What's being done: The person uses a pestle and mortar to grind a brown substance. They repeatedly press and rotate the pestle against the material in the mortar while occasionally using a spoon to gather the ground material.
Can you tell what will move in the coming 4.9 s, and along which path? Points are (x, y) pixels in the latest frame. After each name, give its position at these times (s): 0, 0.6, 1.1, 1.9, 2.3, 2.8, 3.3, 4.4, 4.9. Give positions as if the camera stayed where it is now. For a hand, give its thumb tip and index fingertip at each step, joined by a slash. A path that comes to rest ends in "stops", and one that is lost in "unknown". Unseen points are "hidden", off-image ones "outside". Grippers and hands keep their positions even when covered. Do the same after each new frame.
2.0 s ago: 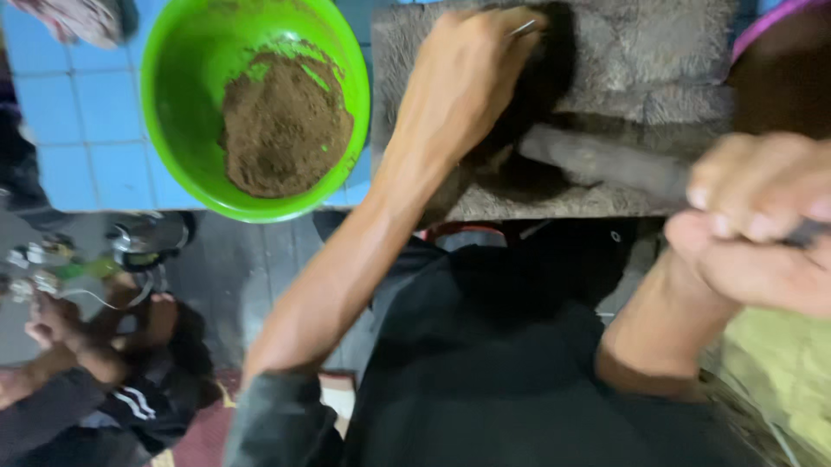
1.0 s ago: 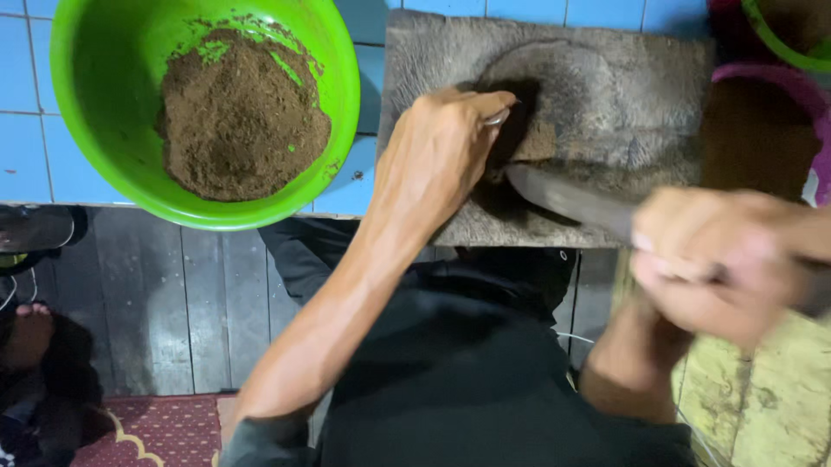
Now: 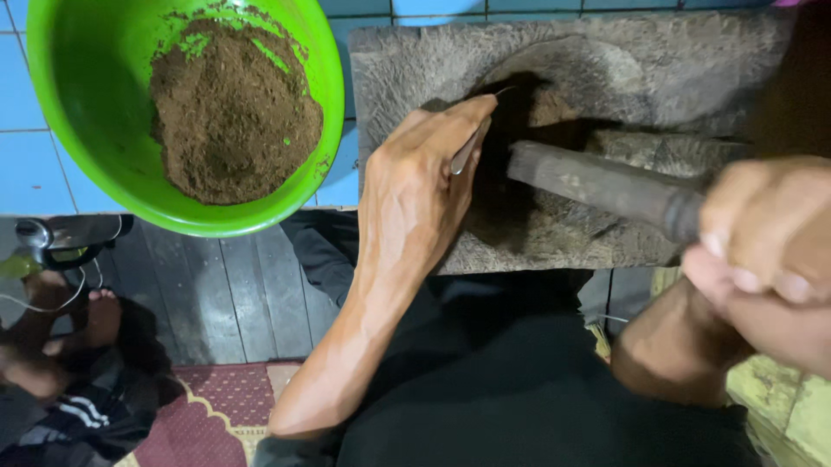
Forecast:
long dark pestle: (669, 208) (608, 193) (659, 224) (794, 248) (675, 197) (673, 175) (641, 192) (726, 259) (725, 230)
small metal spoon: (473, 140) (472, 159) (475, 137) (528, 134) (474, 136) (462, 106) (469, 120) (553, 115) (504, 118)
left hand: (471, 142)/(491, 105) (473, 157)/(490, 126) (484, 134)/(495, 107) (507, 135)/(518, 144) (481, 140)/(497, 109) (471, 124)/(493, 91) (469, 118)/(491, 79) (519, 113)/(541, 112) (503, 125)/(515, 113)
right hand: (670, 251)/(771, 280) (655, 220)/(698, 234) (713, 271)/(750, 293) outside (783, 173)/(762, 232) outside/(798, 243) (752, 139)/(758, 182) outside/(820, 366) (822, 308)/outside

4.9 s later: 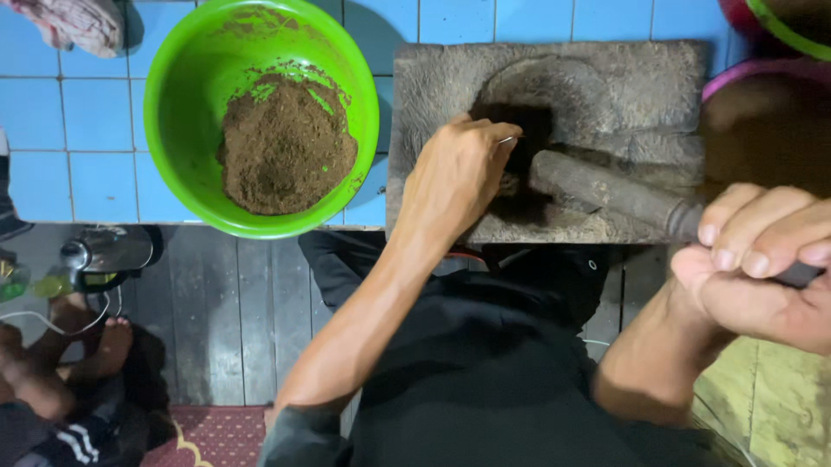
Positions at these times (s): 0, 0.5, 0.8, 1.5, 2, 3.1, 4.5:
long dark pestle: (673, 214) (570, 171) (587, 167) (690, 205) (744, 248) (600, 153) (685, 243)
small metal spoon: (506, 140) (488, 121) (487, 126) (536, 131) (550, 154) (471, 111) (557, 107)
left hand: (505, 144)/(515, 137) (492, 127)/(503, 110) (492, 127)/(505, 111) (526, 131)/(529, 141) (527, 177)/(537, 157) (480, 111)/(491, 94) (520, 114)/(523, 134)
right hand: (747, 267)/(791, 266) (631, 152)/(640, 185) (646, 150)/(660, 208) (755, 212)/(758, 255) outside/(816, 321) (674, 131)/(660, 188) (691, 295)/(762, 318)

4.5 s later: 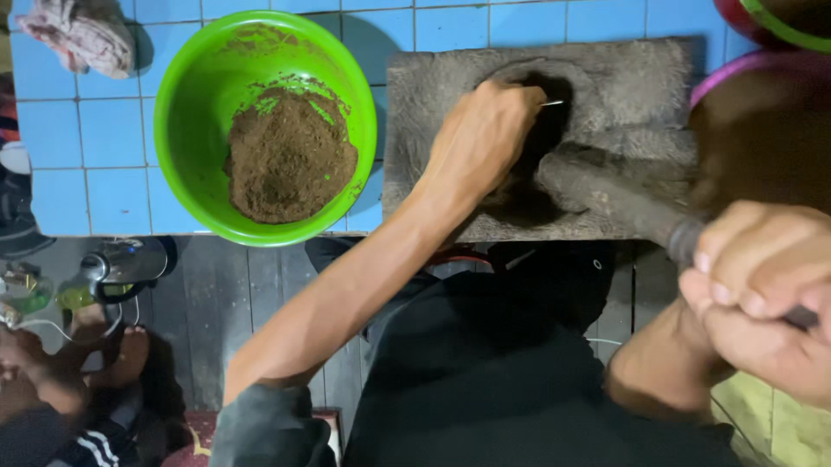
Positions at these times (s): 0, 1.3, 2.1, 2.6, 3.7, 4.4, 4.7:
long dark pestle: (675, 233) (692, 243) (702, 195) (614, 142) (569, 119) (567, 147) (645, 144)
small metal spoon: (549, 104) (549, 173) (506, 127) (493, 114) (480, 107) (483, 106) (487, 95)
left hand: (513, 113)/(516, 132) (531, 171)/(532, 180) (502, 130)/(508, 134) (498, 114)/(503, 107) (487, 106)/(499, 91) (496, 107)/(504, 92) (499, 106)/(507, 94)
right hand: (683, 285)/(752, 305) (706, 273)/(764, 324) (812, 307)/(782, 277) (760, 121)/(685, 183) (640, 64)/(633, 94) (622, 114)/(646, 132) (708, 172)/(699, 192)

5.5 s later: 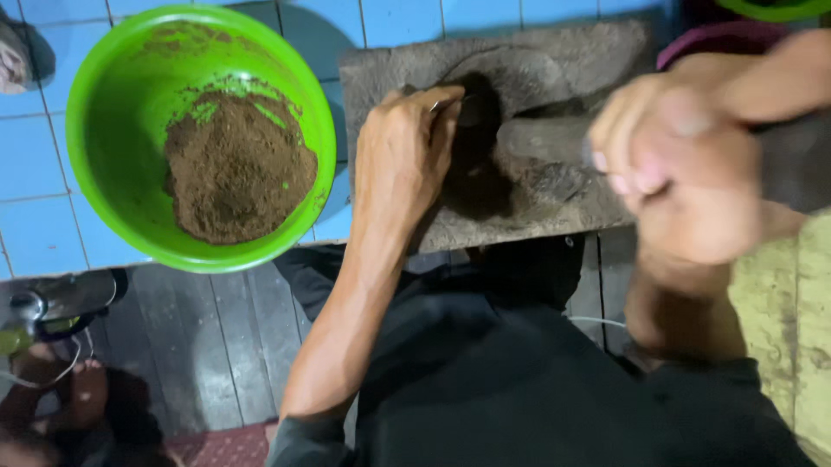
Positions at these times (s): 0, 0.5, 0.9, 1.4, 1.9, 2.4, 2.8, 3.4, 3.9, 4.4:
long dark pestle: (591, 143) (570, 172) (572, 151) (566, 161) (605, 183) (680, 250) (681, 240) (690, 237) (560, 156) (553, 153)
small metal spoon: (445, 104) (440, 109) (435, 99) (445, 107) (472, 96) (526, 98) (480, 171) (499, 135) (445, 111) (437, 115)
left hand: (451, 112)/(461, 93) (448, 110)/(459, 95) (445, 104)/(456, 88) (455, 107)/(465, 89) (475, 102)/(483, 77) (495, 98)/(492, 120) (463, 172)/(481, 169) (477, 133)/(471, 156) (451, 117)/(464, 97) (448, 112)/(463, 93)
right hand: (705, 119)/(656, 180) (679, 159)/(626, 207) (624, 162)/(639, 192) (605, 145)/(649, 162) (719, 176)/(701, 205) (817, 339)/(763, 330) (747, 284)/(742, 322) (768, 335)/(778, 307) (667, 140)/(639, 158) (610, 126)/(630, 147)

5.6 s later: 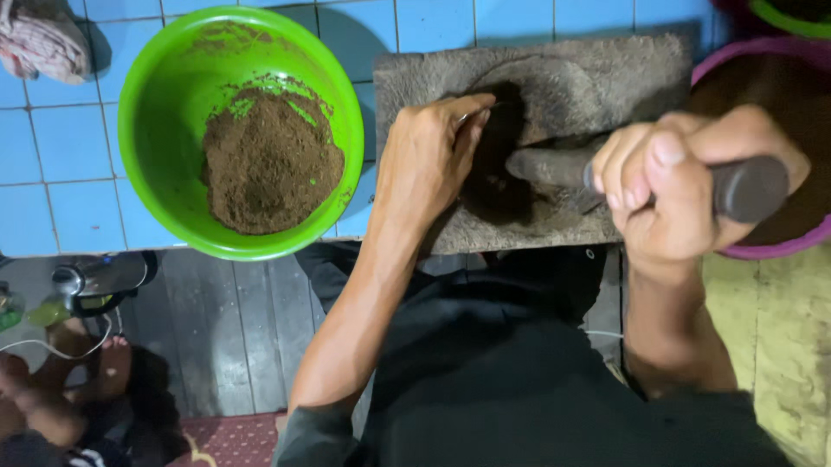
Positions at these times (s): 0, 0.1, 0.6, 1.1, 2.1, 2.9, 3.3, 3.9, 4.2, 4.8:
long dark pestle: (587, 173) (604, 180) (629, 168) (646, 222) (693, 248) (590, 163) (620, 180) (564, 185) (574, 181) (589, 181)
small metal spoon: (465, 117) (464, 127) (462, 117) (493, 156) (510, 153) (479, 132) (471, 130) (465, 116) (465, 118) (462, 111)
left hand: (478, 122)/(492, 105) (479, 122)/(492, 106) (479, 121)/(491, 107) (487, 149)/(486, 141) (498, 154)/(506, 170) (486, 131)/(495, 118) (478, 130)/(490, 109) (467, 122)/(484, 100) stops
right hand: (666, 140)/(668, 174) (671, 159)/(680, 188) (685, 173)/(684, 205) (717, 253)/(717, 277) (670, 279)/(827, 312) (701, 154)/(659, 193) (732, 165)/(722, 211) (608, 153)/(613, 193) (625, 172)/(635, 203) (676, 149)/(669, 183)

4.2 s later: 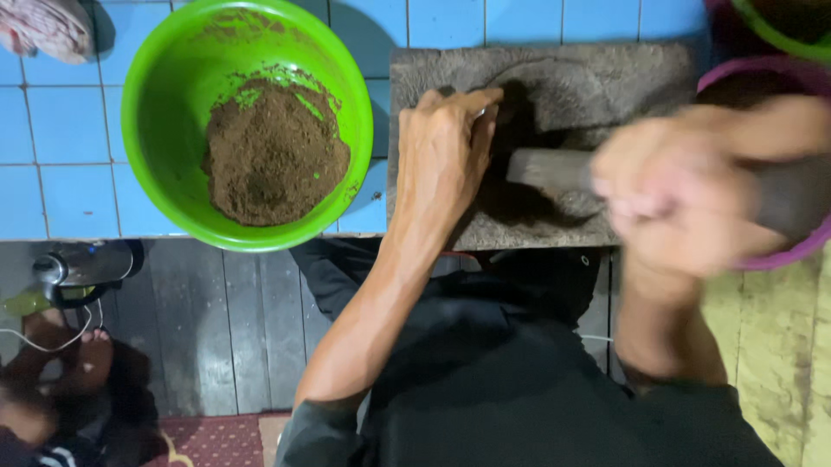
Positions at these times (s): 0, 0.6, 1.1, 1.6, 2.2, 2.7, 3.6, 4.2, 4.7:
long dark pestle: (595, 175) (607, 176) (718, 262) (732, 261) (692, 244) (719, 257) (730, 264) (738, 263) (730, 257)
small metal spoon: (482, 112) (479, 105) (556, 136) (537, 192) (523, 171) (529, 163) (526, 159) (556, 174) (498, 185)
left hand: (484, 110)/(502, 94) (483, 117)/(502, 97) (550, 138)/(539, 154) (522, 192)/(546, 185) (500, 177)/(507, 178) (530, 165)/(545, 147) (512, 140)/(523, 158) (532, 185)/(532, 192) (485, 180)/(511, 168)
right hand: (645, 169)/(654, 199) (697, 149)/(686, 182) outside/(783, 344) (742, 267)/(752, 349) (754, 308)/(762, 315) (716, 276)/(737, 334) (753, 282)/(764, 348) outside/(809, 333) (743, 270)/(756, 344)

